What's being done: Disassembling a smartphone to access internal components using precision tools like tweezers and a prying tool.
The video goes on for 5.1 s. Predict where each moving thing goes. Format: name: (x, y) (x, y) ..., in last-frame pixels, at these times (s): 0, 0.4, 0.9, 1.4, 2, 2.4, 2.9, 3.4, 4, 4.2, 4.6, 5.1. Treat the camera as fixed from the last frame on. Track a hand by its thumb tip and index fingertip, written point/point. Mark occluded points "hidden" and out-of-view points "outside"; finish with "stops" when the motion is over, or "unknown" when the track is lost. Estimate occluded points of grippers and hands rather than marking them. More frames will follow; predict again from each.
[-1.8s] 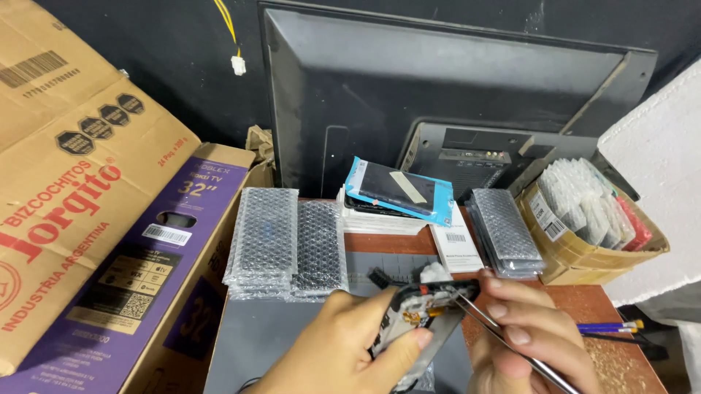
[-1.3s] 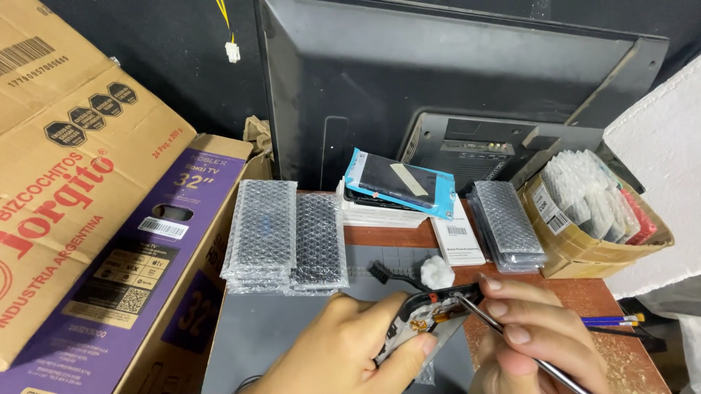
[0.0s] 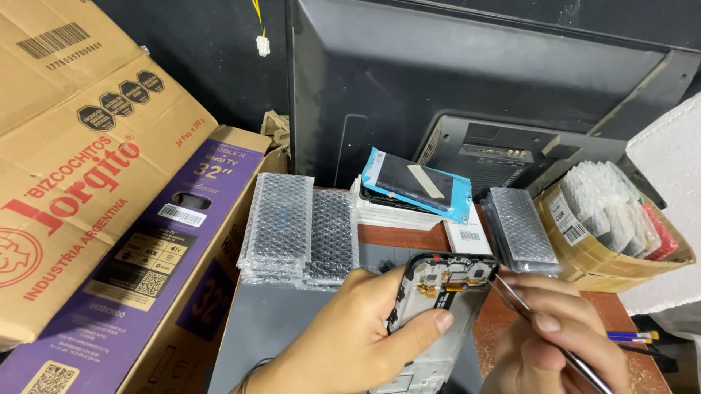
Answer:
opened smartphone frame with flex cable: (436, 323) (437, 323) (430, 315) (427, 310) (427, 307) (426, 303) (431, 297) (437, 297) (435, 298) (434, 298) (431, 297) (396, 268)
metal tweezers: (553, 336) (548, 332) (549, 327) (519, 318) (528, 306) (563, 328) (541, 338) (550, 335) (556, 331) (560, 331) (582, 331) (515, 316)
left hand: (442, 315)/(450, 290) (443, 314)/(444, 292) (438, 298)/(448, 263) (435, 292)/(443, 261) (435, 290)/(442, 255) (433, 287)/(439, 254) (433, 288)/(439, 242) (437, 293)/(442, 264) (435, 290)/(442, 254) (436, 290)/(443, 249) (435, 287)/(443, 252) (386, 243)/(382, 206)
right hand: (550, 350)/(544, 324) (536, 339)/(526, 313) (540, 333)/(525, 305) (477, 292)/(485, 286) (499, 293)/(507, 271) (553, 336)/(526, 287) (525, 340)/(543, 333) (536, 334)/(539, 321) (551, 339)/(566, 327) (552, 333)/(572, 331) (620, 374)/(594, 329) (465, 318)/(481, 314)

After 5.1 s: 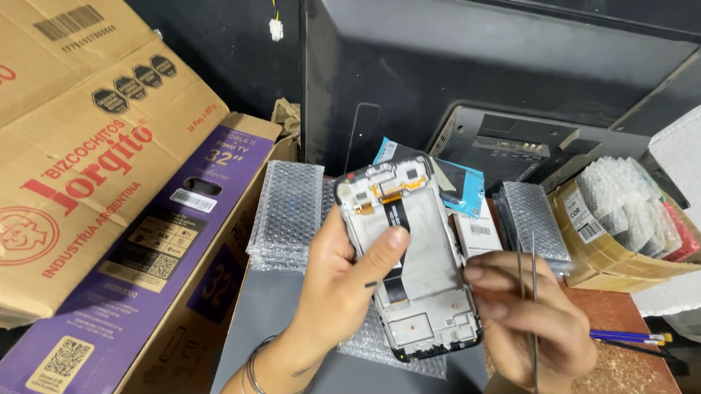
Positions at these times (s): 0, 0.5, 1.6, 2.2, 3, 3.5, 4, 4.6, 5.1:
opened smartphone frame with flex cable: (409, 259) (424, 282) (445, 309) (461, 322) (457, 318) (454, 257) (396, 208) (391, 224) (440, 259)
metal tweezers: (529, 312) (524, 330) (629, 375) (653, 376) (550, 353) (498, 333) (447, 341) (450, 341) (523, 350)
left hand: (399, 234)/(395, 196) (406, 232)/(346, 152) (396, 298)/(488, 312) (464, 342)/(496, 308) (413, 305)/(495, 306) (447, 270)/(397, 169) (332, 192)/(471, 199) (330, 261)/(466, 232) (366, 313)/(460, 259)
right hand: (477, 312)/(493, 309) (485, 340)/(486, 311) (631, 391)/(572, 348) (638, 387)/(572, 354) (508, 343)/(525, 321) (488, 355)/(492, 346) (427, 332)/(409, 316) (426, 343)/(436, 325) (502, 354)/(500, 304)

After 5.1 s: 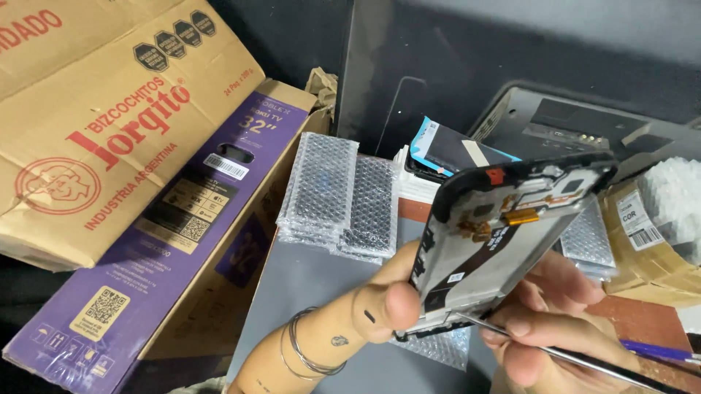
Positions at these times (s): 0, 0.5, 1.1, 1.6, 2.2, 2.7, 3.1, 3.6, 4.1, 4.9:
opened smartphone frame with flex cable: (487, 250) (497, 252) (497, 254) (496, 252) (494, 251) (492, 250) (479, 226) (486, 231) stops
metal tweezers: (553, 351) (563, 348) (566, 350) (563, 348) (561, 352) (568, 348) (485, 356) (492, 361) (500, 358) (499, 363)
left hand: (402, 298)/(507, 251) (403, 312)/(506, 290) (403, 314)/(503, 293) (401, 311)/(491, 302) (399, 311)/(486, 302) (400, 313)/(501, 275) (418, 245)/(513, 243) (431, 254)/(516, 252) (432, 249)/(508, 251) (432, 258)/(519, 262)
right hand: (528, 352)/(533, 301) (516, 322)/(577, 307) (515, 326)/(578, 309) (517, 342)/(574, 309) (508, 329)/(547, 299) (524, 314)/(560, 295) (493, 334)/(505, 295) (556, 291)/(581, 270) (473, 363)/(472, 332) (479, 373)/(480, 325)

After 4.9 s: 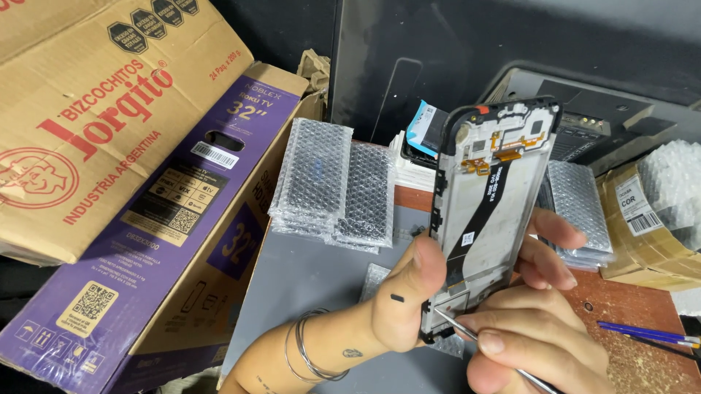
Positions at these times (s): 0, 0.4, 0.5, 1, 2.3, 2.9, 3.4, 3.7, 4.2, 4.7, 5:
opened smartphone frame with flex cable: (485, 219) (481, 220) (476, 220) (456, 207) (442, 205) (439, 205) (436, 203) (434, 201) (432, 208) (424, 216) (422, 217)
metal tweezers: (495, 352) (493, 354) (513, 355) (597, 351) (554, 341) (554, 343) (542, 339) (543, 338) (530, 338) (535, 334) (530, 332)
thin black gasket strip: hidden hidden hidden hidden (438, 286) (437, 283) (434, 281) (435, 279) (436, 275) (433, 270) (432, 270)
left hand: (426, 247)/(517, 251) (414, 239)/(516, 239) (409, 232)/(516, 230) (376, 216)/(484, 207) (363, 213)/(542, 218) (362, 209)/(533, 214) (358, 195)/(529, 207) (361, 192)/(532, 208) (357, 180)/(519, 200) (358, 178)/(494, 195) (358, 178)/(486, 196)
right hand: (474, 362)/(476, 314) (503, 338)/(492, 298) (511, 358)/(501, 314) (584, 352)/(594, 353) (526, 344)/(521, 329) (525, 347)/(531, 333) (525, 348)/(530, 333) (526, 350)/(532, 335) (533, 356)/(541, 340) (525, 346)/(531, 328) (512, 345)/(519, 319)

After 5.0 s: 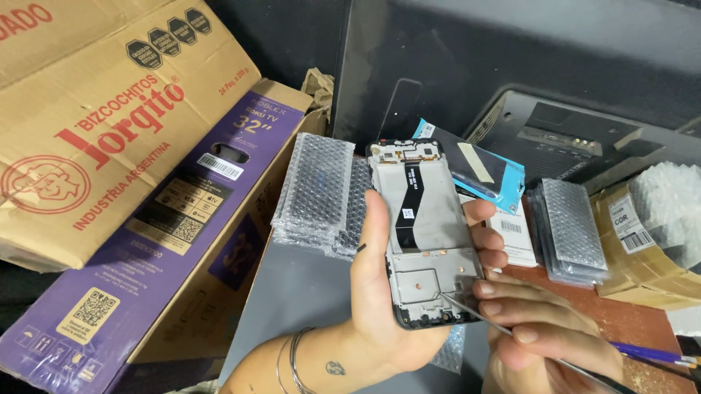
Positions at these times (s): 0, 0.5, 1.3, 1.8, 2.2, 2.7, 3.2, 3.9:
opened smartphone frame with flex cable: (427, 232) (430, 233) (486, 241) (465, 236) (479, 236) (459, 228) (461, 224) (434, 220)
metal tweezers: (531, 346) (522, 345) (606, 341) (594, 339) (599, 344) (595, 331) (589, 328) (585, 327)
thin black gasket strip: (437, 283) (441, 285) (455, 286) (464, 286) (477, 292) (464, 285) (457, 284) (447, 283)
left hand: (366, 193)/(489, 212) (379, 198)/(503, 220) (463, 217)/(556, 263) (418, 221)/(546, 246) (450, 236)/(549, 245) (414, 228)/(539, 233) (438, 253)/(516, 227) (394, 260)/(520, 218)
right hand: (514, 358)/(520, 333) (508, 363)/(521, 338) (634, 346)/(626, 349) (535, 317)/(549, 318) (559, 314)/(578, 334) (543, 318)/(555, 312) (554, 333)/(564, 323) (537, 321)/(551, 309)

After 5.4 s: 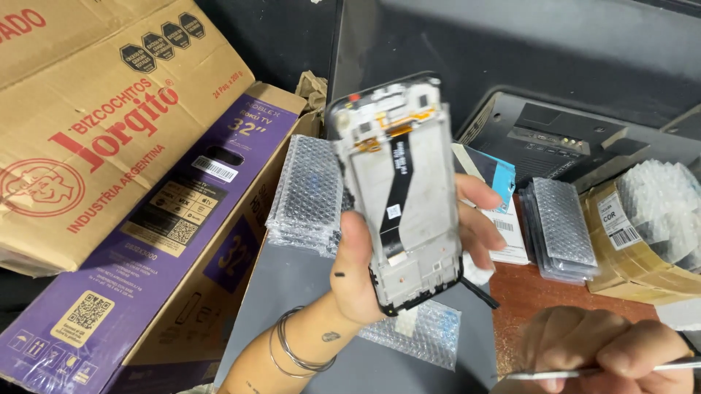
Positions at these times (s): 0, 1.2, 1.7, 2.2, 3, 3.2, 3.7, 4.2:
opened smartphone frame with flex cable: (403, 195) (421, 201) (468, 224) (474, 228) (467, 235) (468, 235) (473, 235) (502, 263)
metal tweezers: (602, 371) (608, 353) (566, 355) (563, 346) (599, 346) (553, 343) (528, 345) (555, 358)
left hand: (348, 221)/(478, 193) (365, 211)/(499, 202) (412, 233)/(531, 228) (416, 210)/(505, 224) (398, 207)/(566, 254) (399, 205)/(539, 237) (425, 238)/(445, 221) (467, 262)/(547, 255)
right hand: (617, 373)/(611, 368) (603, 359)/(605, 345) (542, 354)/(548, 339) (562, 354)/(572, 335) (607, 336)/(593, 338) (536, 352)/(558, 335) (504, 362)/(530, 338) (547, 342)/(569, 359)

